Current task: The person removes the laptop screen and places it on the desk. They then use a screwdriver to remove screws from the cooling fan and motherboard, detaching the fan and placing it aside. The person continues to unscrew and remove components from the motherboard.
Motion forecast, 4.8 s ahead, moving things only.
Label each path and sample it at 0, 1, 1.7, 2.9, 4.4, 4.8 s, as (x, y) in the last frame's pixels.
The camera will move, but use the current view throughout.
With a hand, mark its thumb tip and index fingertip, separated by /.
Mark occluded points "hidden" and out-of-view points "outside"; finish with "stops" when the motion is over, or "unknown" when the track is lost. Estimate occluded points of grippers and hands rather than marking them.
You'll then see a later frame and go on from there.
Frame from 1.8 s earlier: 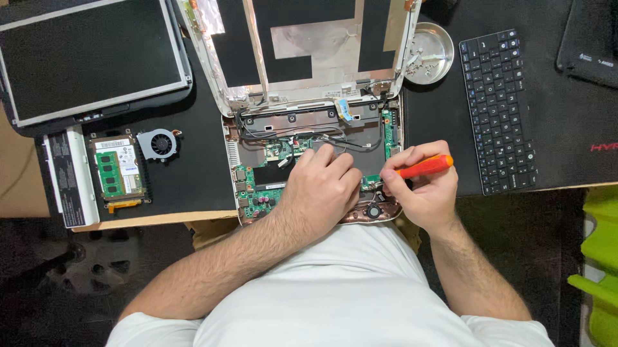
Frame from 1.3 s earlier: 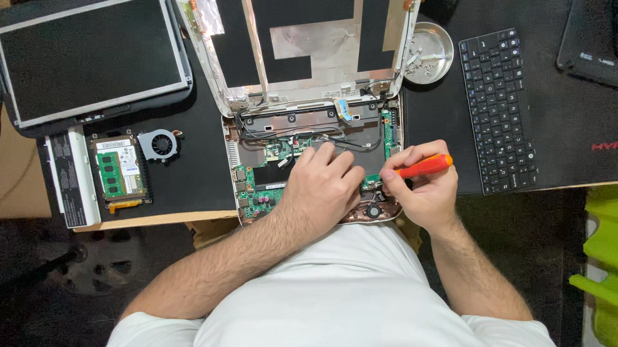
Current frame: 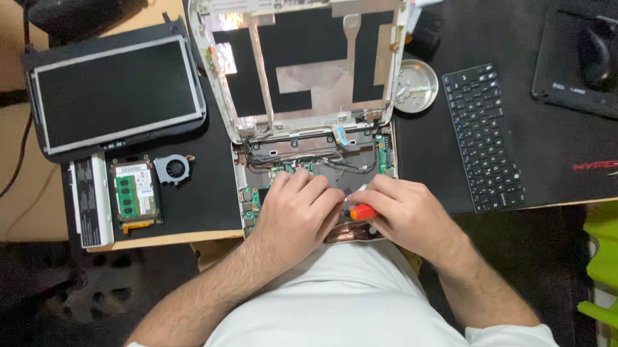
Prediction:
orange and red screwdriver: (361, 211) (437, 88) (413, 165) (423, 173) stops
white flat ribbon cable: (359, 191) (415, 94) (432, 80) stops
left hand: (343, 200)/(335, 203) (300, 211)/(298, 205) (236, 201)/(239, 207) (290, 185)/(269, 169) (268, 171)/(277, 156) (268, 158)/(268, 157)
right hand: (357, 205)/(353, 197) (440, 94)/(443, 89) (401, 165)/(391, 173) (416, 171)/(404, 175) (412, 171)/(399, 177) (410, 172)/(397, 179)

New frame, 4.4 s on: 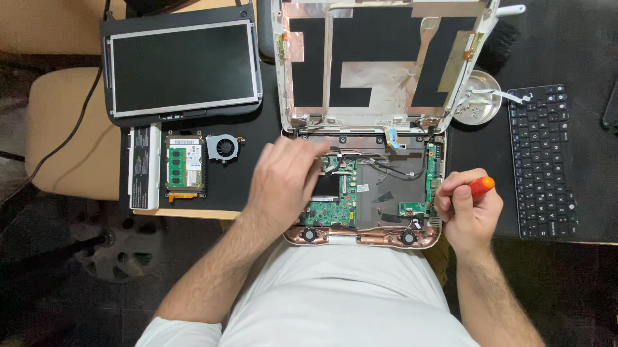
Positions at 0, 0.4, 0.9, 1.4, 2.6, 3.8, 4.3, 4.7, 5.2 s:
orange and red screwdriver: (473, 189) (472, 188) (470, 189) (470, 187) (469, 190) (440, 214) (386, 221) hidden hidden
left hand: (316, 163)/(329, 150) (317, 151)/(318, 149) (322, 145)/(316, 137) (300, 176)/(301, 167) (328, 169)/(330, 165) (331, 223)/(334, 222) (327, 224)/(330, 221) stops
right hand: (465, 185)/(446, 189) (462, 185)/(444, 190) (460, 185)/(443, 190) (460, 185)/(442, 189) (458, 187)/(441, 191) (424, 218)/(411, 217) (370, 226)/(379, 224) (364, 226)/(363, 224) (355, 221)/(359, 224)

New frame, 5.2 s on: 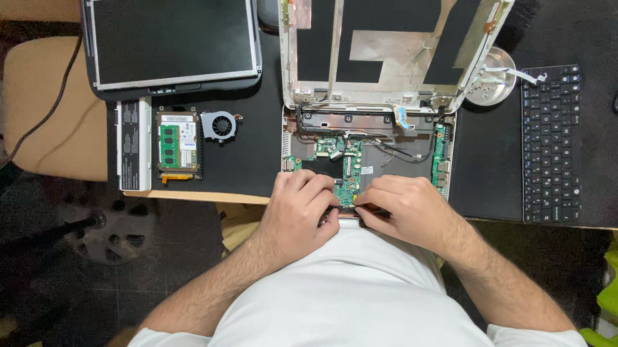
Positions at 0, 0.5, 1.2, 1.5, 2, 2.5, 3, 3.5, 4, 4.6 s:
left hand: (333, 207)/(333, 206) (334, 207)/(335, 206) (337, 205)/(338, 205) (341, 208)/(338, 204) (340, 208)/(336, 204) (359, 228)/(361, 215) (419, 194)/(417, 193) (421, 202)/(418, 195) (421, 200)/(420, 193) (425, 197)/(421, 192)
right hand: (360, 204)/(365, 208) (361, 204)/(364, 209) (360, 202)/(366, 209) (360, 201)/(369, 210) (361, 204)/(367, 207) (449, 203)/(437, 197) (451, 201)/(448, 201) (450, 201)/(454, 206) stops

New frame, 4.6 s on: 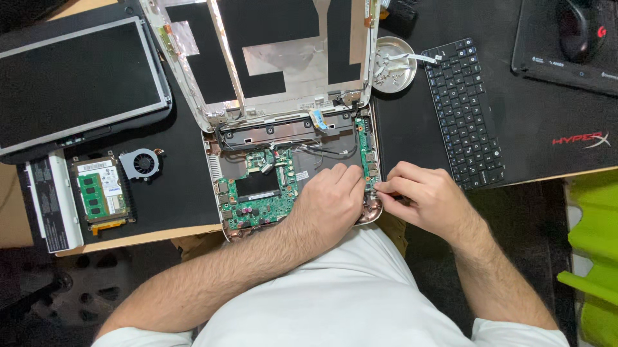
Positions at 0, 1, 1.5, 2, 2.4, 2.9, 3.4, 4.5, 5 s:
orange and red screwdriver: hidden (388, 209) (373, 204) (419, 141) (422, 140) (417, 142) (392, 138) (383, 142) (381, 142)
thin gray wire with connectors: hidden (358, 201) (307, 221) (128, 221) (139, 209) (150, 185) stops
left hand: (358, 192)/(354, 188) (355, 211)/(356, 197) (274, 227)/(276, 221) (126, 233)/(122, 235) (147, 218)/(148, 229) (167, 189)/(160, 208) (207, 199)/(203, 191) (236, 162)/(232, 144) (239, 148)/(231, 144)
right hand: (381, 189)/(386, 195) (361, 217)/(371, 189) (348, 212)/(355, 189) (397, 127)/(412, 116) (409, 124)/(415, 122) (404, 129)/(409, 125) (397, 135)/(390, 132) (382, 140)/(379, 137) (380, 139)/(376, 138)

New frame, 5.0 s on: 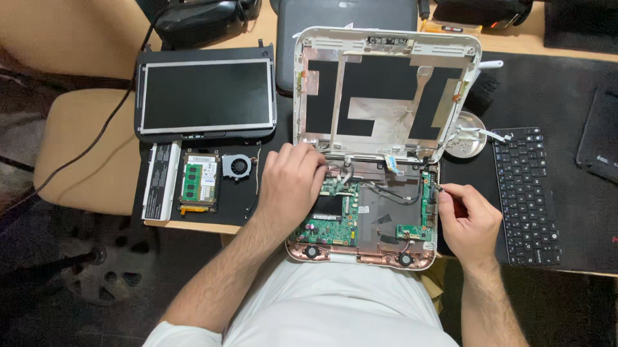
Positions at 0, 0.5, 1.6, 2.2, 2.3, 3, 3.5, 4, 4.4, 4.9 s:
orange and red screwdriver: (444, 193) (451, 202) (332, 164) (321, 167) (315, 164) (319, 165) (319, 166) (326, 161) stops
left hand: (323, 168)/(320, 163) (299, 195)/(300, 186) (313, 202)/(315, 186) (316, 204)/(318, 185) (316, 204)/(318, 183) (317, 192)/(318, 185) stops
right hand: (444, 190)/(440, 188) (450, 193)/(448, 190) (326, 170)/(330, 155) (321, 171)/(321, 160) (307, 173)/(311, 162) (315, 167)/(309, 164) (322, 159)/(305, 163) (319, 163)/(318, 147) (319, 161)/(320, 152) (328, 148)/(314, 149)

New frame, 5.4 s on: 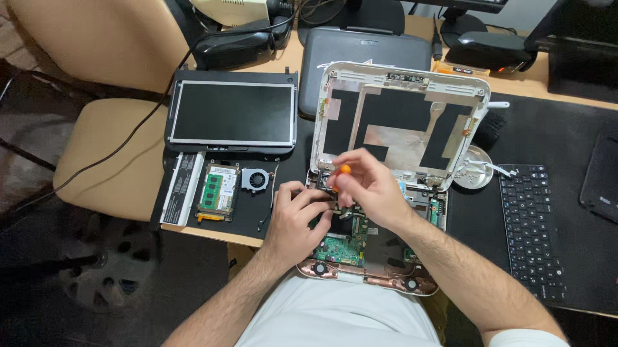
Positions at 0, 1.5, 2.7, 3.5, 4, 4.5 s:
orange and red screwdriver: (341, 177) (533, 173) (475, 171) (503, 166) stops
right hand: (338, 178)/(333, 164) (503, 170)/(511, 169) (485, 182)/(486, 169) (500, 176)/(505, 160) (499, 173)/(506, 161) (497, 172)/(507, 165)

